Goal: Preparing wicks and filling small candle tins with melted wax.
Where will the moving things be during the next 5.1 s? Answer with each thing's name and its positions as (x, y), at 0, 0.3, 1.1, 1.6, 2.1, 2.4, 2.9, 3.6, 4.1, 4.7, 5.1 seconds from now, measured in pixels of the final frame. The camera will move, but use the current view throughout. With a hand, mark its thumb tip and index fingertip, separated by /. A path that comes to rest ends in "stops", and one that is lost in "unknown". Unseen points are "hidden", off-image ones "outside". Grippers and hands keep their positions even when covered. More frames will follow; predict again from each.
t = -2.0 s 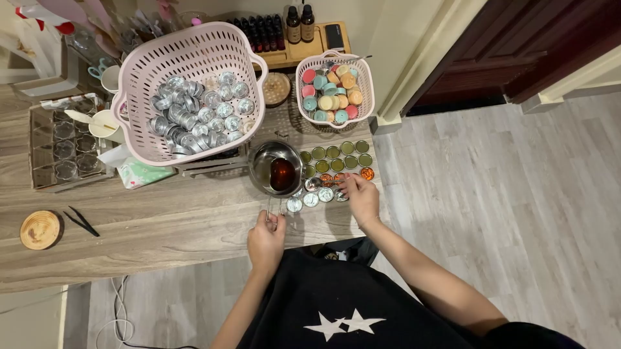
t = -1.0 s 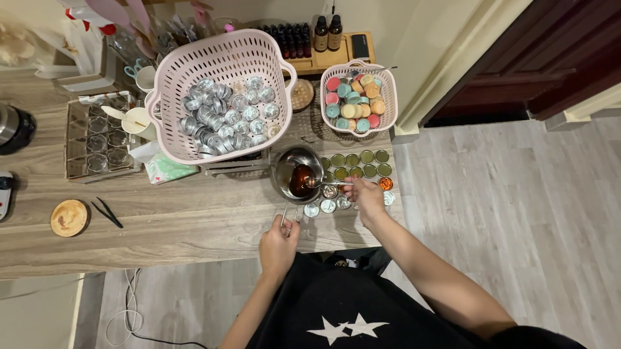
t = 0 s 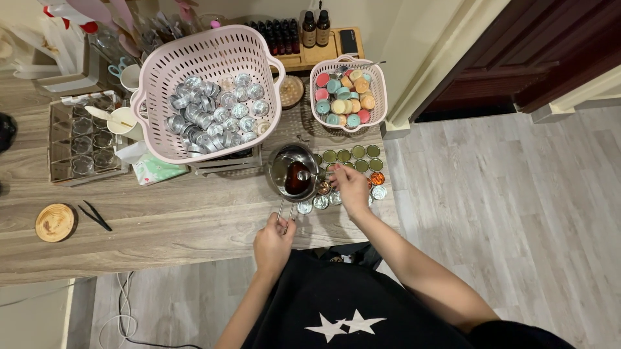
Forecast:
small metal spoon: (319, 173) (313, 182) (338, 183) (320, 176) (328, 177) (343, 181) (332, 167) (327, 176) (340, 183) (319, 176) (325, 178)
right hand: (337, 167)/(329, 170) (335, 171)/(326, 177) (356, 177)/(349, 178) (336, 166)/(328, 172) (352, 169)/(342, 173) (365, 172)/(356, 177) (351, 161)/(344, 162) (351, 166)/(341, 172) (352, 176)/(348, 175) (334, 166)/(326, 171) (349, 168)/(339, 174)

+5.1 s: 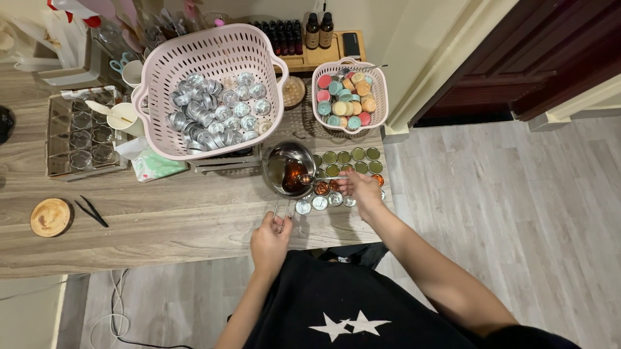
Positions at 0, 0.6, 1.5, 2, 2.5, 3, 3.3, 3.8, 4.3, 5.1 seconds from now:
steel melting pot with wire handle: (290, 171) (281, 172) (279, 181) (266, 184) (271, 185) (272, 184) (266, 184) (270, 185) (274, 182) (269, 184)
small metal spoon: (325, 178) (343, 178) (316, 181) (323, 187) (304, 185) (303, 187) (323, 188) (305, 181) (301, 187) (321, 183)
left hand: (288, 218)/(281, 228) (281, 219)/(275, 227) (277, 229)/(270, 239) (268, 232)/(261, 243) stops
right hand: (350, 170)/(340, 175) (360, 172)/(353, 174) (337, 172)/(330, 178) (338, 177)/(333, 178) (318, 175)/(312, 176) (325, 178)/(318, 183) (341, 174)/(334, 180) (322, 170)/(314, 172) (322, 176)/(314, 183) (336, 175)/(331, 176)

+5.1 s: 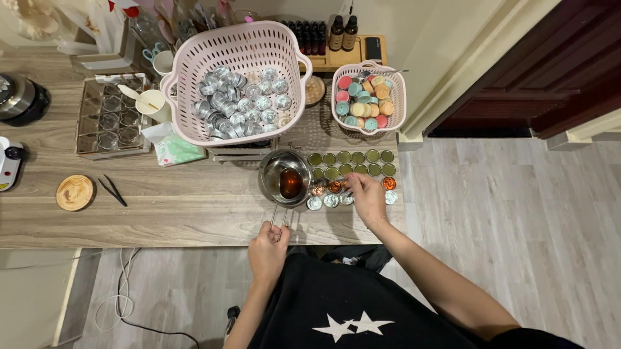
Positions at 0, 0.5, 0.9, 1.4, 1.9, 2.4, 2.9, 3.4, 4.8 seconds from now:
small metal spoon: (336, 182) (317, 182) (317, 187) (336, 186) (322, 175) (321, 185) (338, 186) (320, 174) (325, 183)
right hand: (351, 175)/(347, 176) (333, 173)/(326, 176) (339, 178)/(331, 184) (358, 175)/(349, 179) (339, 165)/(331, 168) (344, 176)/(335, 181) (357, 174)/(349, 179) (336, 166)/(330, 169) (339, 173)/(332, 178)

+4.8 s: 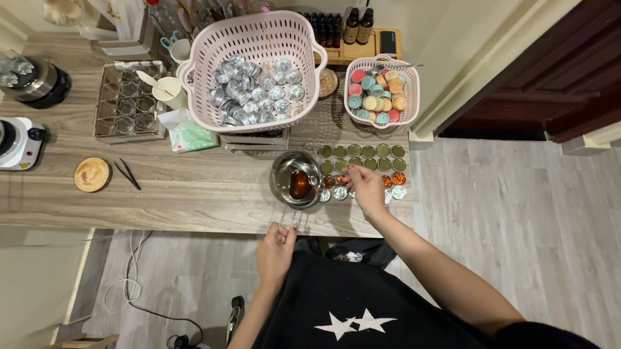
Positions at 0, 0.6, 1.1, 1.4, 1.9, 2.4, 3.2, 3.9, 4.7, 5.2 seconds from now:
steel melting pot with wire handle: (296, 180) (297, 184) (288, 183) (289, 184) (294, 184) (288, 186) (292, 185) (288, 183) (290, 184) (283, 183)
small metal spoon: (336, 175) (322, 190) (339, 188) (341, 185) (321, 188) (336, 191) (318, 190) (336, 190) (316, 191) (336, 188)
right hand: (351, 166)/(343, 171) (349, 180)/(340, 185) (359, 180)/(350, 184) (355, 174)/(348, 177) (338, 179)/(330, 185) (359, 182)/(350, 189) (335, 181)/(327, 185) (355, 181)/(347, 186) (336, 181)/(328, 187) (354, 180)/(346, 184)

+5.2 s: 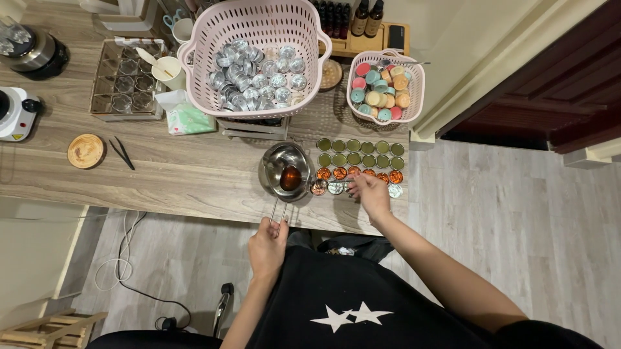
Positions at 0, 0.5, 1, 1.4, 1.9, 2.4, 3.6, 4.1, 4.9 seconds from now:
steel melting pot with wire handle: (285, 173) (292, 174) (292, 174) (286, 173) (290, 175) (293, 176) (322, 170) (312, 167) (317, 168)
small metal spoon: (338, 181) (319, 175) (319, 183) (338, 185) (320, 173) (320, 184) (346, 180) (356, 181) (342, 175)
left hand: (284, 222)/(276, 229) (287, 223)/(278, 234) (287, 223)/(278, 232) (284, 222)/(276, 231) (286, 224)/(277, 234) (288, 223)/(279, 235) (308, 219)/(297, 225) stops
right hand: (357, 174)/(348, 178) (336, 167)/(329, 170) (344, 175)/(334, 180) (359, 178)/(349, 180) (338, 166)/(331, 167) (343, 176)/(334, 182) (367, 173)/(357, 178) (382, 176)/(372, 180) (363, 169)/(354, 172)

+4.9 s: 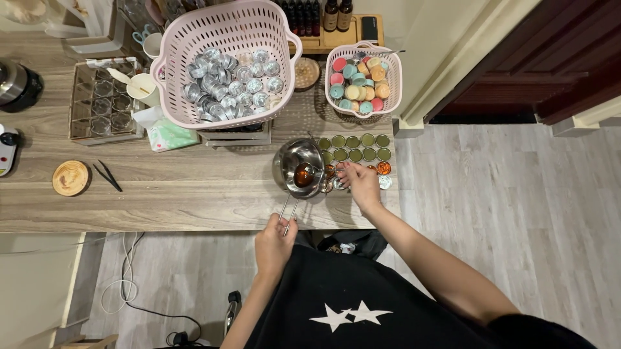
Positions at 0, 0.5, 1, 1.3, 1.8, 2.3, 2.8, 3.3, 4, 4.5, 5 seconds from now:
small metal spoon: (326, 173) (333, 179) (345, 176) (329, 169) (331, 180) (347, 177) (325, 173) (337, 177) (338, 166) (328, 179) (347, 178)
right hand: (347, 164)/(338, 168) (359, 171)/(348, 176) (364, 172)/(356, 174) (348, 162)/(340, 166) (354, 171)/(345, 178) (364, 174)/(357, 175) (347, 163)/(338, 168) (362, 171)/(352, 176) (354, 159)/(346, 162) (350, 169)/(342, 176) (366, 171)/(359, 176)

